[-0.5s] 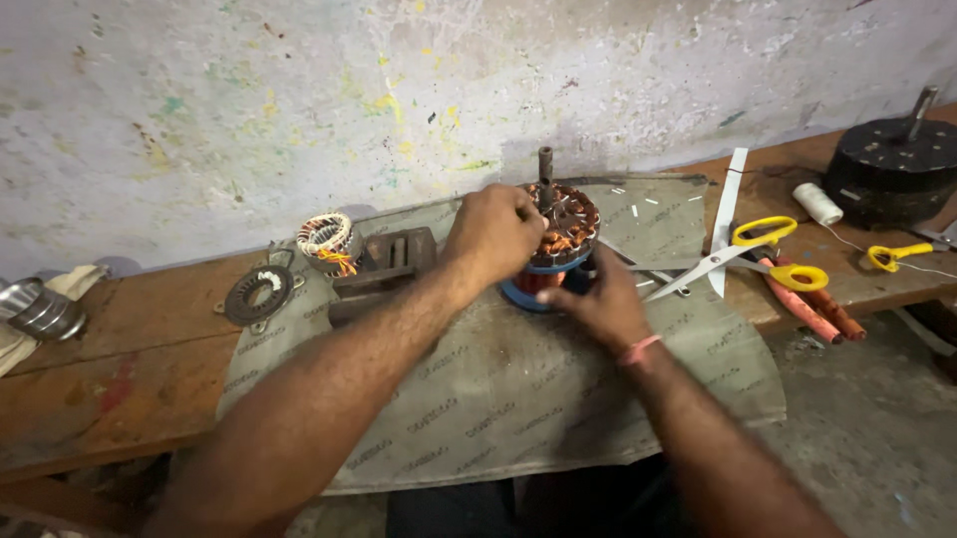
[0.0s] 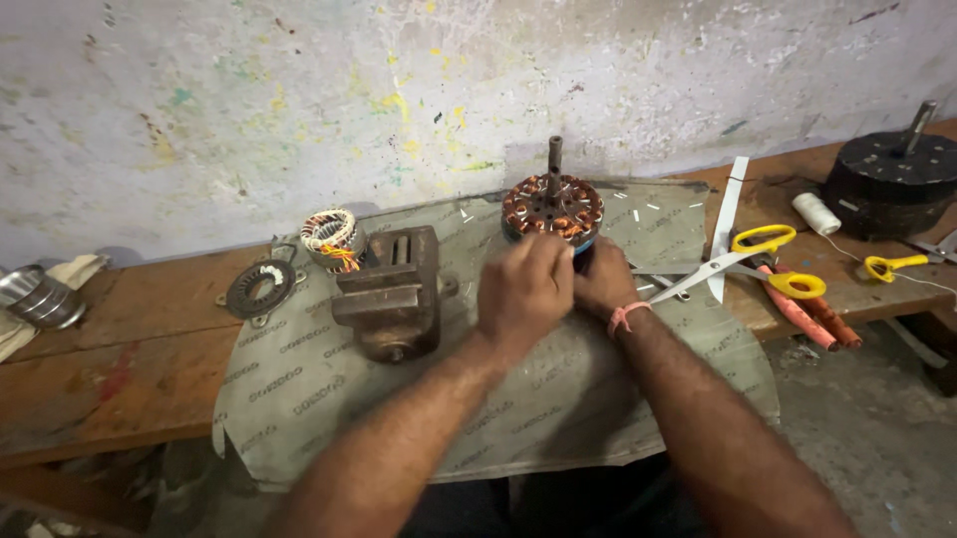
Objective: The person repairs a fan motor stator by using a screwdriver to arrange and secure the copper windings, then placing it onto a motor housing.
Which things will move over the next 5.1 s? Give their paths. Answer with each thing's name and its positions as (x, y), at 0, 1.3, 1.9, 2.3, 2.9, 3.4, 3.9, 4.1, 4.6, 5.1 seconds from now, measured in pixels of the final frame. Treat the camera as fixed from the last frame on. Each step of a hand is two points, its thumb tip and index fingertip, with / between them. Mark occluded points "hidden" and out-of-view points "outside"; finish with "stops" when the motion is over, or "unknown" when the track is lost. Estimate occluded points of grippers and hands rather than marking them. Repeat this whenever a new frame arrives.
thin white thread: hidden (544, 260) (587, 285) (573, 289) (554, 294) (561, 302) (559, 297) (553, 289) stops
left hand: (568, 251)/(561, 250) (517, 237)/(514, 247) (557, 254)/(582, 234) (558, 251)/(555, 272) (541, 283)/(543, 280) (543, 292)/(543, 284) (538, 288)/(538, 282) (530, 283)/(530, 278) (528, 287)/(529, 282) (549, 308)/(549, 296)
right hand: (557, 260)/(567, 245) (590, 288)/(574, 284) (605, 289)/(588, 287) (565, 321)/(552, 302) (563, 263)/(547, 270) (558, 269)/(548, 279) (555, 262)/(549, 273) (570, 260)/(565, 272) (562, 264)/(554, 276) (567, 270)/(550, 240)

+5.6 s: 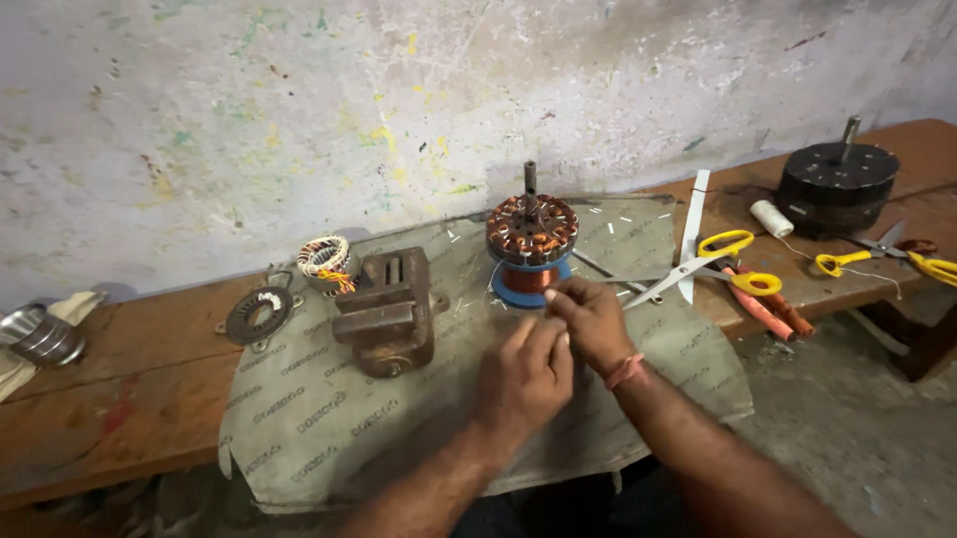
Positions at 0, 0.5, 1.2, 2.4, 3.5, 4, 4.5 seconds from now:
thin white thread: (544, 309) (553, 295) (558, 277) (526, 243) (548, 226) (535, 233) (523, 239)
left hand: (563, 337)/(561, 327) (545, 277)/(561, 268) (526, 273)/(527, 258) (507, 226)/(516, 233) (521, 203)/(520, 208) (536, 221)/(529, 223) (491, 236)/(500, 229)
right hand: (551, 294)/(546, 296) (560, 305)/(553, 301) (579, 279)/(569, 275) (546, 253)/(551, 249) (565, 238)/(571, 234) (536, 241)/(536, 227) (548, 252)/(551, 254)

